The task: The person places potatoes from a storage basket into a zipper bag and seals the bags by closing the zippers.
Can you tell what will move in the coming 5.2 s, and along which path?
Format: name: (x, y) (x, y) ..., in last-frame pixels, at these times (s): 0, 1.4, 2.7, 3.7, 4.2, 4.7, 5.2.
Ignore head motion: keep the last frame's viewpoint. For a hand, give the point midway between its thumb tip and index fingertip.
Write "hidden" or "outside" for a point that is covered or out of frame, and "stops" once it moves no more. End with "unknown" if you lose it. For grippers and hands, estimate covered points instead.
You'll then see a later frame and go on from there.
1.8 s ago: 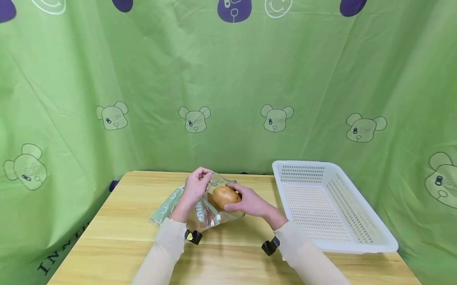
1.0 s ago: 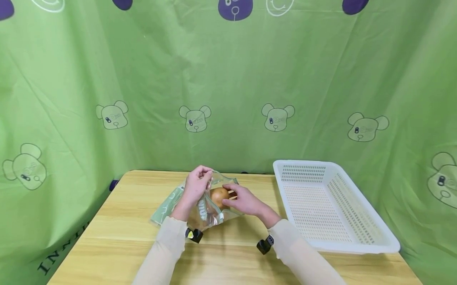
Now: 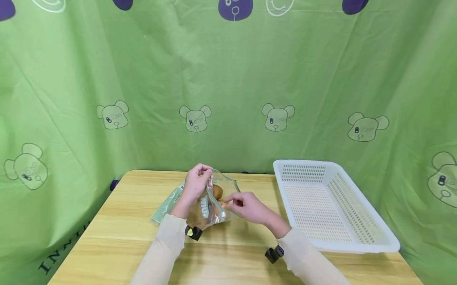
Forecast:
clear zipper bag with green print: (204, 204) (207, 201) (213, 204) (216, 198) (217, 199) (216, 201) (219, 203)
brown potato: (214, 192) (205, 187) (217, 191) (221, 194) stops
left hand: (224, 170) (208, 162) (193, 164) (187, 161) (198, 160) (229, 164) (251, 160)
right hand: (236, 204) (247, 197) (265, 173) (271, 161) (266, 163) stops

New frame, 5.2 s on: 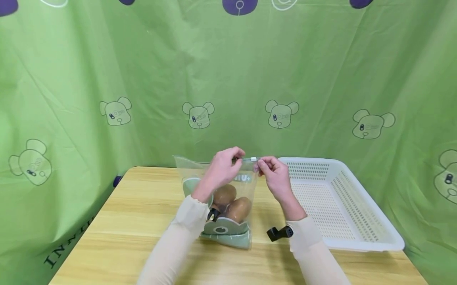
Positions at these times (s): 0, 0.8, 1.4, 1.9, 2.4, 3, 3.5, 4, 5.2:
left hand: (255, 158) (259, 163) (255, 166) (242, 167) (232, 169) (225, 168) (217, 166) (195, 163) (204, 154)

